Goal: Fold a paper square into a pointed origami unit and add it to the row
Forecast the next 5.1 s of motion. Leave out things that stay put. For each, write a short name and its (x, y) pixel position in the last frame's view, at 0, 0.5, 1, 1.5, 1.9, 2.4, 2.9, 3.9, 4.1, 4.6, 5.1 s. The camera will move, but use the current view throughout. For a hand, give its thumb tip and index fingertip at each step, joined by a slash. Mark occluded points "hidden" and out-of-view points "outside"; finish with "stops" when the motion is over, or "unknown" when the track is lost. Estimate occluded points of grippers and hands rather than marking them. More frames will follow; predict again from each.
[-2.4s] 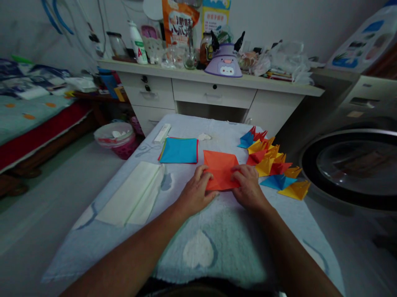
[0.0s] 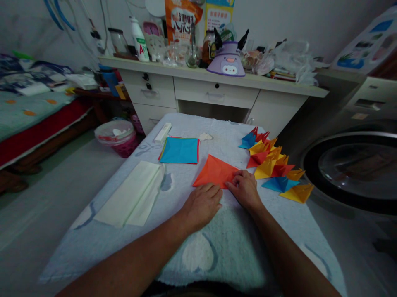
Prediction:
left hand: (221, 205)/(223, 197) (222, 206)/(222, 192) (222, 206)/(224, 190) (222, 205)/(222, 189) (222, 206)/(222, 190) (222, 205)/(222, 190) (222, 205)/(222, 190) (211, 209)/(207, 192) (205, 208)/(202, 191) (218, 210)/(215, 191) (218, 209)/(214, 192)
right hand: (227, 181)/(233, 187) (228, 181)/(233, 185) (230, 181)/(233, 176) (226, 188)/(219, 183) (228, 191)/(221, 187) (228, 192)/(221, 189) (228, 191)/(220, 187) (221, 184)/(222, 182) (218, 184)/(222, 182) (215, 185)/(222, 181) (216, 187)/(212, 186)

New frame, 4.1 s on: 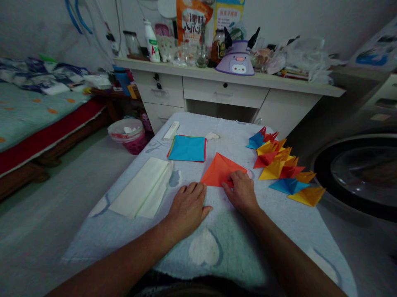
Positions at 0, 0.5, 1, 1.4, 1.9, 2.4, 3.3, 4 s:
left hand: (211, 205)/(208, 189) (224, 208)/(221, 189) (224, 208)/(220, 190) (216, 206)/(212, 188) (216, 206)/(209, 190) (215, 204)/(208, 189) (213, 204)/(207, 188) (213, 205)/(213, 188)
right hand: (224, 182)/(228, 181) (221, 183)/(228, 180) (222, 186)/(218, 185) (219, 195)/(212, 184) (216, 199)/(212, 185) (233, 200)/(227, 188) (244, 199)/(239, 191) (243, 181)/(242, 178)

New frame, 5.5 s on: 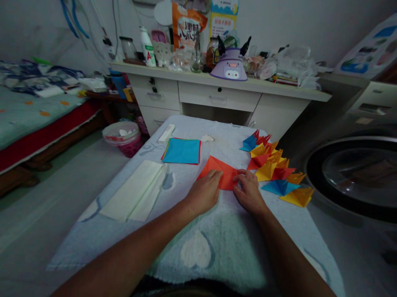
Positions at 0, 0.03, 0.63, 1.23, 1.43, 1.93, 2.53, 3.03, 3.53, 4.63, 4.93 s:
left hand: (218, 189)/(224, 175) (218, 188)/(225, 173) (220, 185)/(223, 187) (201, 193)/(205, 195) (202, 192)/(207, 191) (194, 193)/(198, 195) (196, 191)/(196, 195) (199, 190)/(201, 189) (218, 218)/(221, 197) (216, 217)/(220, 194) (216, 216)/(220, 194)
right hand: (236, 186)/(233, 182) (236, 186)/(233, 183) (241, 188)/(235, 170) (234, 191)/(223, 186) (232, 195)/(221, 190) (226, 197)/(217, 199) (227, 190)/(228, 192) (226, 187)/(229, 191) stops

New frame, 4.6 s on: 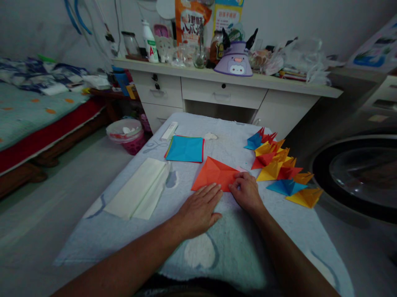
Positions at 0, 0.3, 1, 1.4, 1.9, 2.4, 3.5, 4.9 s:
left hand: (220, 216)/(223, 193) (220, 215)/(223, 193) (221, 216)/(223, 193) (220, 215)/(223, 192) (220, 216)/(223, 192) (221, 216)/(223, 192) (196, 188)/(196, 190) (197, 187)/(197, 188)
right hand: (231, 184)/(233, 189) (231, 185)/(233, 190) (231, 189)/(225, 186) (229, 193)/(218, 188) (228, 193)/(219, 186) (225, 187)/(222, 187) (223, 188)/(223, 186) (207, 188)/(206, 180)

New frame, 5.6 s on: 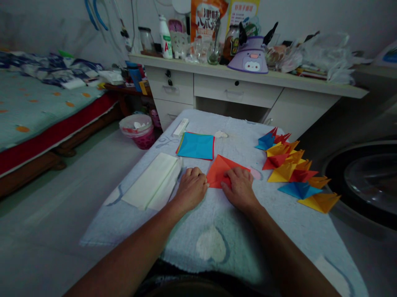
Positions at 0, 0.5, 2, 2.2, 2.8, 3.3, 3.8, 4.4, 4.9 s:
left hand: (207, 185)/(206, 185) (208, 187)/(206, 188) (230, 205)/(234, 199) (233, 218)/(234, 196) (225, 224)/(225, 195) (219, 225)/(220, 194) (218, 226)/(218, 195) (223, 228)/(223, 205) (230, 216)/(229, 191)
right hand: (223, 182)/(224, 176) (232, 182)/(233, 183) (231, 181)/(233, 180) (231, 181)/(233, 179) (231, 181)/(233, 179) (231, 182)/(233, 180) (231, 181)/(233, 180) (231, 181)/(233, 180) (233, 181)/(236, 182)

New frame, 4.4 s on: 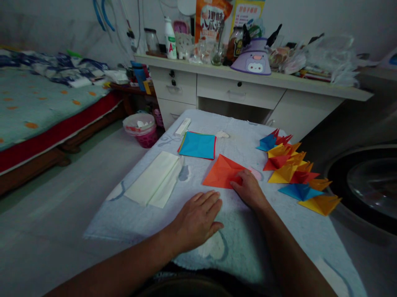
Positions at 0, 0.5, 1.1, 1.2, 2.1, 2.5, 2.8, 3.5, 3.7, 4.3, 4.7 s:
left hand: (222, 227)/(223, 205) (230, 216)/(229, 191) (233, 211)/(232, 190) (232, 212)/(231, 190) (231, 210)/(231, 189) (227, 209)/(227, 192) (225, 208)/(224, 194) (223, 205)/(225, 194) (221, 199)/(224, 194) (223, 197)/(228, 196) (223, 198)/(225, 197)
right hand: (231, 182)/(233, 180) (233, 181)/(236, 182) (240, 180)/(243, 185) (241, 179)/(243, 185) (235, 184)/(242, 181) (228, 184)/(241, 180) (240, 185)/(251, 174) (246, 182)/(246, 176) (241, 182)/(242, 180) (235, 186)/(231, 187) (226, 185)/(231, 175)

